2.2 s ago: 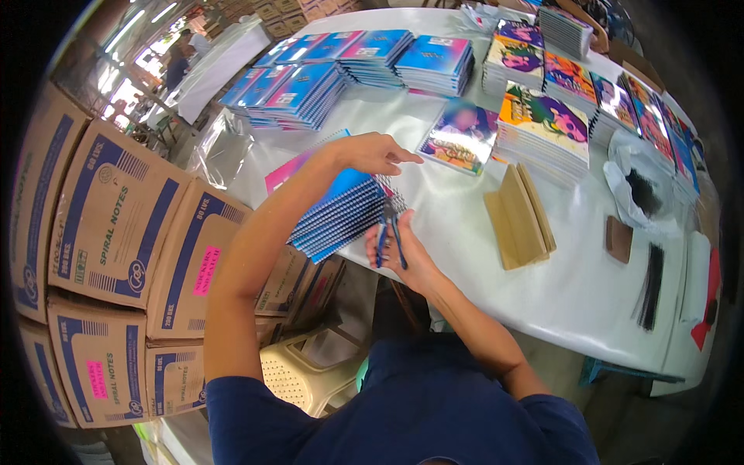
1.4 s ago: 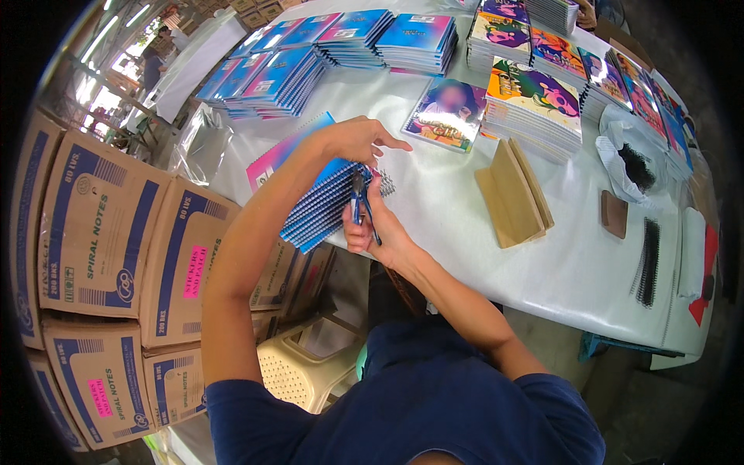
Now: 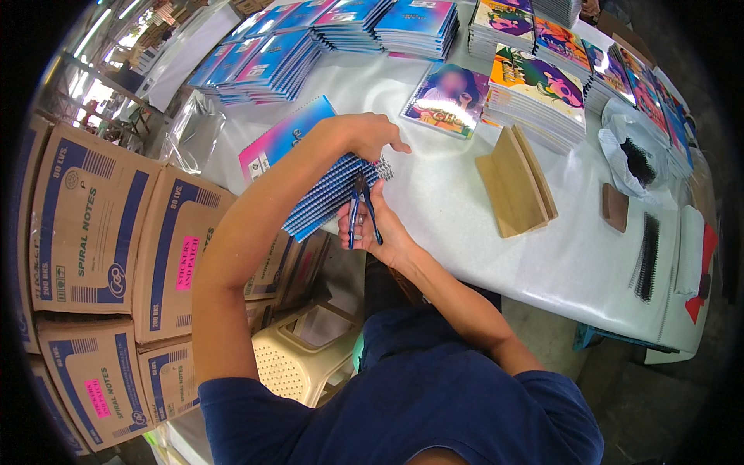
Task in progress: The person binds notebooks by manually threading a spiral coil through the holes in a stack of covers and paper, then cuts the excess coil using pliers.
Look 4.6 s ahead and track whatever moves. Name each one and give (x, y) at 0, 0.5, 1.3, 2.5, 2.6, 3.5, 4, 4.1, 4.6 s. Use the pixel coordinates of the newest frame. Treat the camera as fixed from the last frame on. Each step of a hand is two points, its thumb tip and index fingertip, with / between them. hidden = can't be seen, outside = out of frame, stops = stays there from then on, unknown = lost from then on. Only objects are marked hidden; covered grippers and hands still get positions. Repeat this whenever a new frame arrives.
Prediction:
blue-handled pliers: (360, 205) (366, 194) (372, 203) (373, 208) (375, 207) (377, 211) stops
left hand: (366, 155)/(409, 150) (370, 155)/(406, 157) (371, 165)/(384, 160) (377, 168)/(388, 169) (379, 167)/(390, 169) (380, 172)/(382, 170) stops
right hand: (382, 179)/(343, 214) (388, 174)/(355, 213) (391, 174)/(356, 212) (393, 181)/(355, 216) (395, 180)/(356, 213) (396, 182)/(359, 216) (393, 189)/(359, 224) (394, 186)/(360, 218) (396, 186)/(361, 218)

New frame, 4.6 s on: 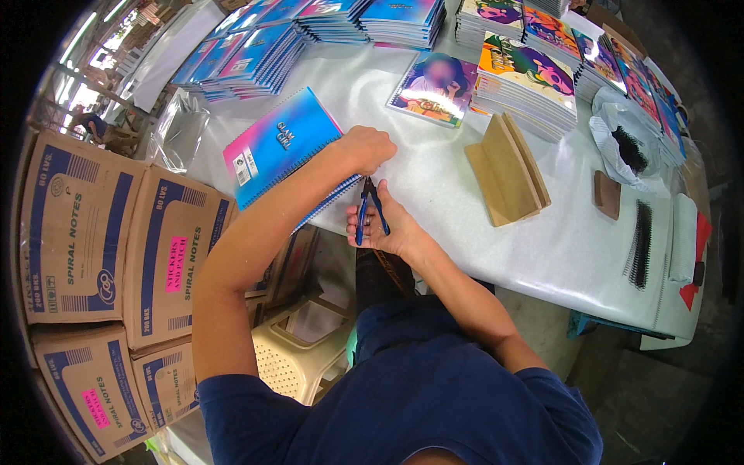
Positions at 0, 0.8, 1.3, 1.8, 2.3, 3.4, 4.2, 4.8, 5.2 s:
blue-handled pliers: (370, 207) (447, 173) (466, 186) (466, 186) (466, 186) (359, 132) (340, 137) (342, 119) (345, 141)
left hand: (366, 162)/(371, 159) (378, 163)/(387, 157) (355, 137)/(377, 104) (282, 246)/(255, 230) (291, 226)/(287, 222) (306, 146)/(296, 126) (318, 148)/(311, 127) (322, 154)/(312, 126) (323, 157)/(311, 124)
right hand: (384, 177)/(349, 211) (433, 192)/(464, 165) (368, 181)/(368, 159) (425, 155)/(445, 148) (645, 120)/(649, 119) (375, 144)/(351, 127) (363, 141)/(351, 127) (357, 134)/(336, 139) (365, 144)/(354, 134)

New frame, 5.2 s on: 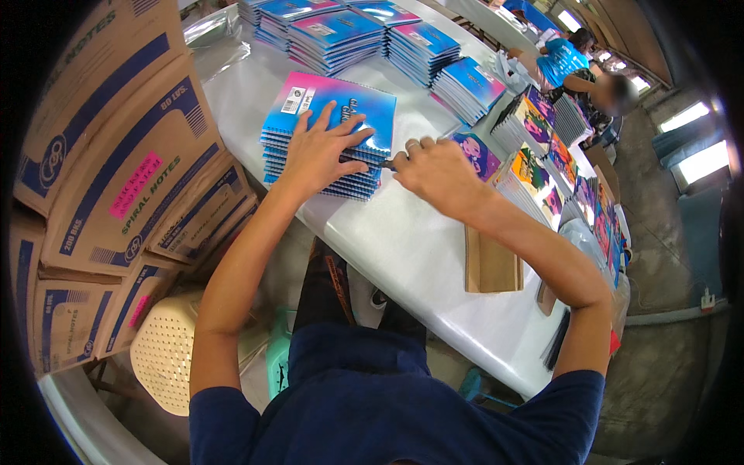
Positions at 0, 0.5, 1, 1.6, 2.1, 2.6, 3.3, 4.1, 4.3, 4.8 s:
blue-handled pliers: (392, 165) (407, 152) (392, 163) (379, 174) (395, 172) (398, 164) (396, 165) (398, 171) (380, 192) (392, 173)
left hand: (363, 166)/(370, 131) (362, 169)/(371, 131) (358, 174)/(375, 129) (353, 174)/(372, 128) (355, 177)/(376, 128) (359, 181)/(381, 131) (357, 188)/(380, 136) stops
right hand: (413, 180)/(409, 166) (409, 174)/(397, 165) (411, 169)/(403, 159) (400, 185)/(401, 179) (409, 181)/(400, 176) (401, 183)/(389, 180) (401, 185)/(390, 182) (400, 192)/(389, 188) (400, 205)/(399, 201) (397, 196)/(386, 191)

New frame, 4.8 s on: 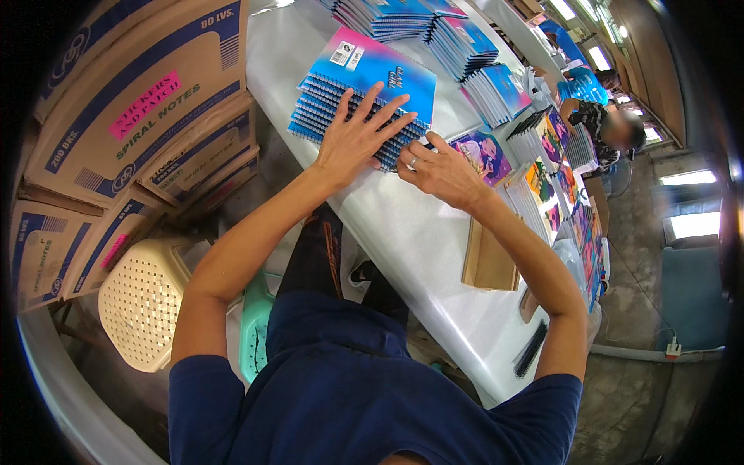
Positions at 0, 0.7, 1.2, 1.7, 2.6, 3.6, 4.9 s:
blue-handled pliers: (418, 151) (422, 155) (395, 173) (410, 177) (425, 219) (425, 219) (427, 282)
stack of blue and pink spiral notebooks: (364, 95) (364, 95) (364, 95) (364, 95) (398, 91) (435, 64) (432, 49)
left hand: (376, 163)/(414, 116) (378, 166)/(412, 125) (376, 168)/(411, 124) (353, 164)/(324, 142) (345, 57)/(345, 77) (413, 73)/(375, 56) (498, 165)/(496, 136)
right hand: (418, 174)/(410, 167) (421, 174)/(408, 166) (409, 189)/(411, 185) (418, 198)/(413, 177) (448, 132)/(406, 142) (453, 79)/(453, 86) (414, 277)/(427, 274)

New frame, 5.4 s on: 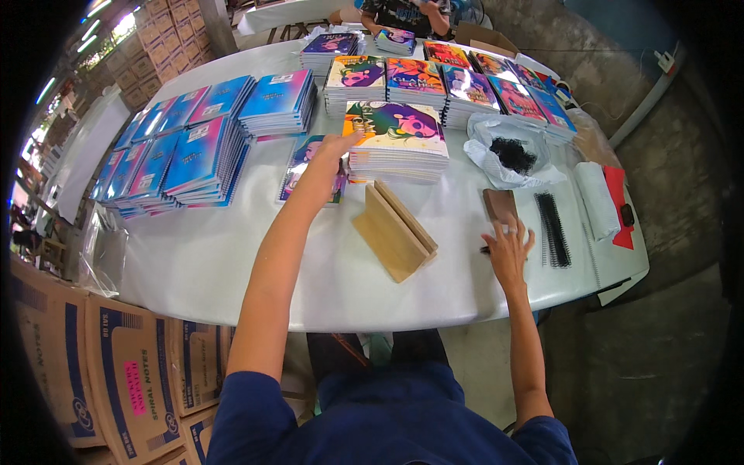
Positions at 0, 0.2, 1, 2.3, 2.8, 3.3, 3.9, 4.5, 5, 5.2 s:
purple Glam Girl notebook: (305, 170) (305, 170) (305, 170) (324, 167) (316, 167) (286, 181) (272, 204) (370, 363) outside outside
orange-covered unbound notebook: (395, 126) (378, 120) (434, 215) (416, 226) stops
left hand: (365, 132)/(361, 141) (359, 127)/(354, 132) (396, 191)/(404, 182) (298, 183)/(286, 172) (303, 181)/(313, 184) (273, 215)/(282, 216) (253, 253)/(261, 248) (363, 423)/(343, 377) outside outside
right hand: (486, 236)/(495, 225) (460, 202)/(471, 182) (444, 263)/(450, 252) (323, 200)/(350, 181) (339, 217)/(358, 191) (331, 226)/(351, 202) (327, 231)/(339, 205) (384, 325)/(365, 312) (371, 399)/(362, 397) (355, 422)/(341, 419)

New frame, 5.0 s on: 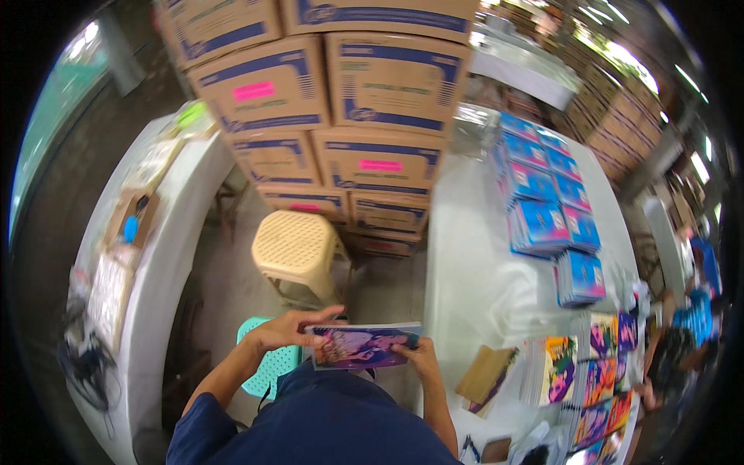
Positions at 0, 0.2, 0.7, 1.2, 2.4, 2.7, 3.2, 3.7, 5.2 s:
purple Glam Girl notebook: (364, 346) (339, 330) (259, 300) (228, 276) (389, 280) (458, 274) (472, 268) (472, 263) (472, 273)
left hand: (327, 343)/(340, 309) (312, 329)/(318, 312) (247, 303)/(258, 303) (221, 288)/(233, 287) (372, 269)/(378, 272) (442, 260)/(448, 263) (458, 254)/(461, 258) (459, 247)/(463, 250) (452, 263)/(452, 266)
right hand: (390, 348)/(391, 343) (376, 336)/(378, 327) (292, 296)/(297, 285) (252, 275)/(266, 264) (366, 371)/(361, 368) (366, 405)/(364, 405) (360, 392)/(358, 393) (361, 386)/(360, 386) (425, 361)/(424, 363)

